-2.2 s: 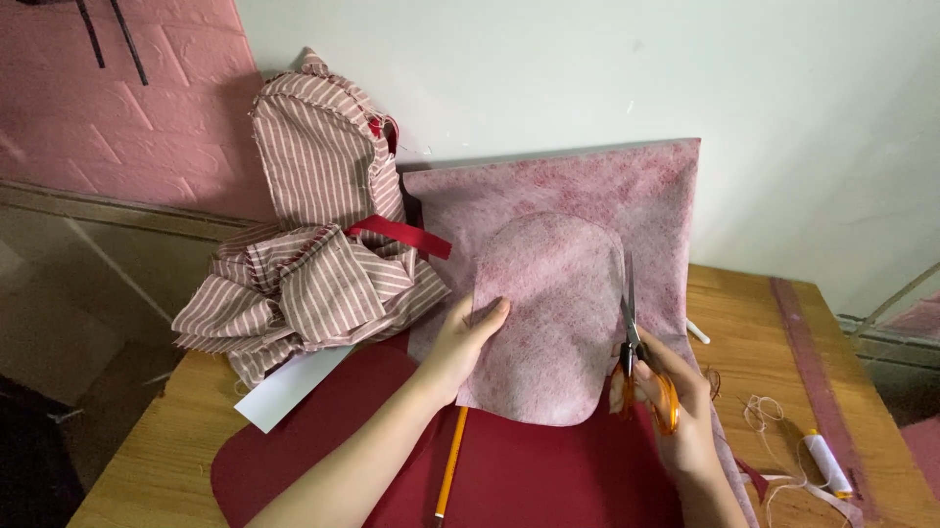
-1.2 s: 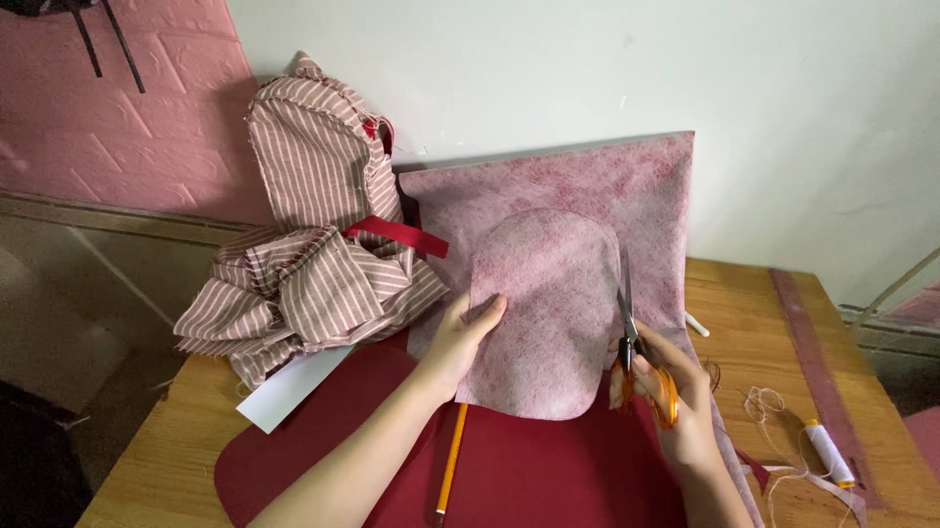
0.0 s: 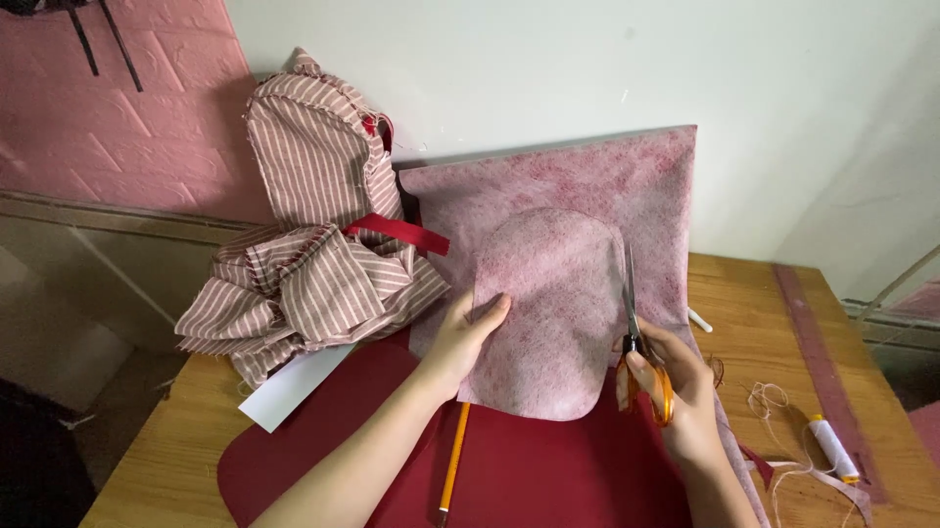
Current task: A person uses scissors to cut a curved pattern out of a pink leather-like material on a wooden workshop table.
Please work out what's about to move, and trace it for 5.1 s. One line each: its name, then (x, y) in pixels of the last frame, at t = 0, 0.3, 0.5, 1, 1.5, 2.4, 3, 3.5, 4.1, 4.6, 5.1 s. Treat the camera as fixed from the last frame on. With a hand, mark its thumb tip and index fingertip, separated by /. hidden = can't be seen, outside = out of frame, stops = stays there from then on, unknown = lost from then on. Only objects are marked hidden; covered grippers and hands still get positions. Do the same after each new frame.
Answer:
orange-handled scissors: (634, 340) (633, 340) (633, 340) (633, 339) (634, 338) (641, 343) (641, 359) (638, 361) (637, 357) stops
left hand: (506, 301)/(472, 291) (510, 302)/(478, 288) (512, 303)/(478, 290) (517, 307)/(488, 288) (517, 308)/(484, 291) (516, 306)/(506, 288) (520, 312)/(515, 293) stops
right hand: (631, 357)/(625, 319) (629, 356)/(626, 320) (629, 356)/(628, 319) (628, 356)/(628, 320) (626, 356)/(628, 320) (632, 358)/(627, 318) (622, 371)/(630, 359) (628, 383)/(625, 360) (623, 371)/(623, 344) stops

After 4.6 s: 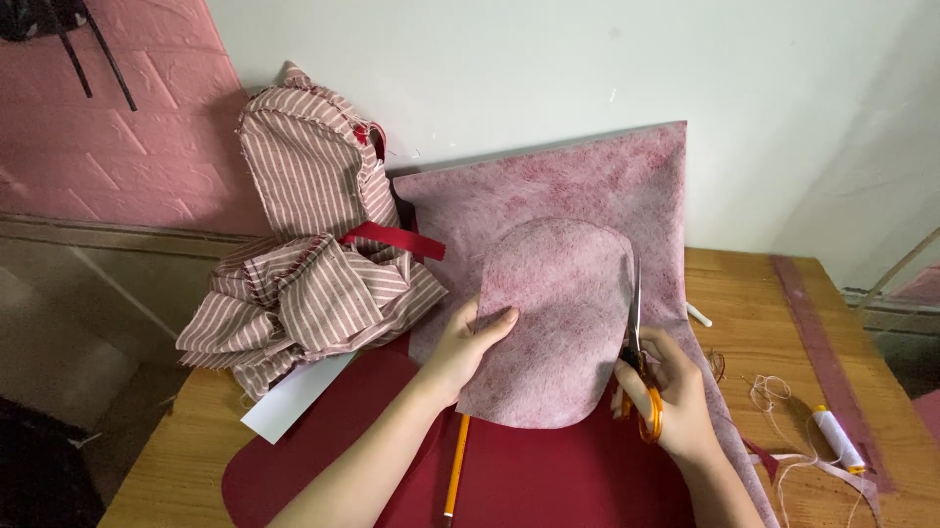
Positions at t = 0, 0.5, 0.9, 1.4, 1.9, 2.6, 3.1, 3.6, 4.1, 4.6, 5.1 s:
right hand: (618, 364)/(619, 344) (617, 364)/(617, 341) (620, 360)/(621, 328) (619, 358)/(623, 324) (617, 359)/(619, 348) (623, 367)/(617, 314) (624, 367)/(622, 312) stops

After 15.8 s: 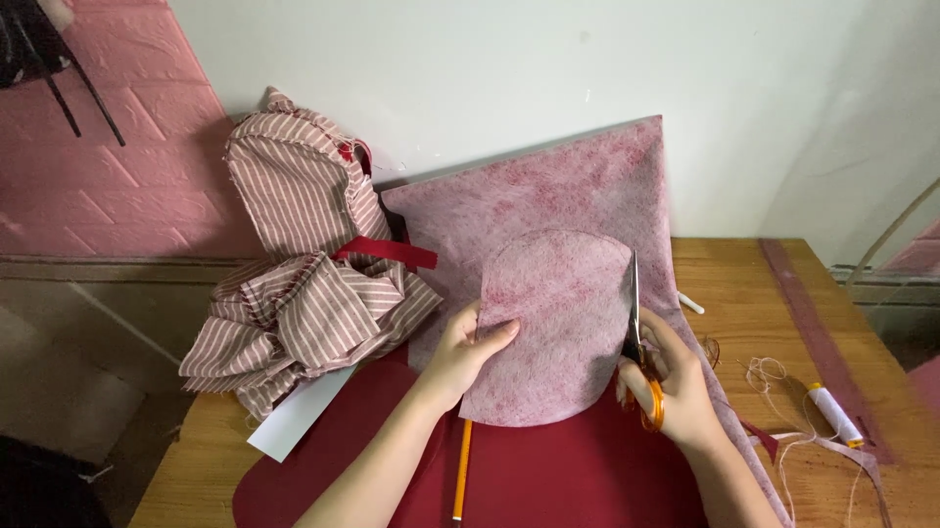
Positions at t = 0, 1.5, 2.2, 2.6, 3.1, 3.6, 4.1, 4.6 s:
orange-handled scissors: (633, 346) (633, 342) (628, 338) (626, 342) (622, 344) (618, 349) stops
rounded pink leather piece: (552, 327) (528, 327) (515, 329) (516, 329) (517, 329) (518, 331) (524, 332) (530, 340)
left hand: (517, 328)/(520, 304) (489, 295)/(486, 277) (487, 304)/(477, 282) (494, 312)/(477, 284) (497, 320)/(477, 286) (498, 321)/(478, 285) (502, 326)/(484, 291) (508, 334)/(491, 293)
right hand: (624, 360)/(620, 308) (622, 352)/(616, 312) (614, 343)/(619, 297) (608, 347)/(609, 302) (605, 350)/(604, 303) (599, 358)/(595, 312) (599, 367)/(590, 331) (602, 363)/(593, 329)

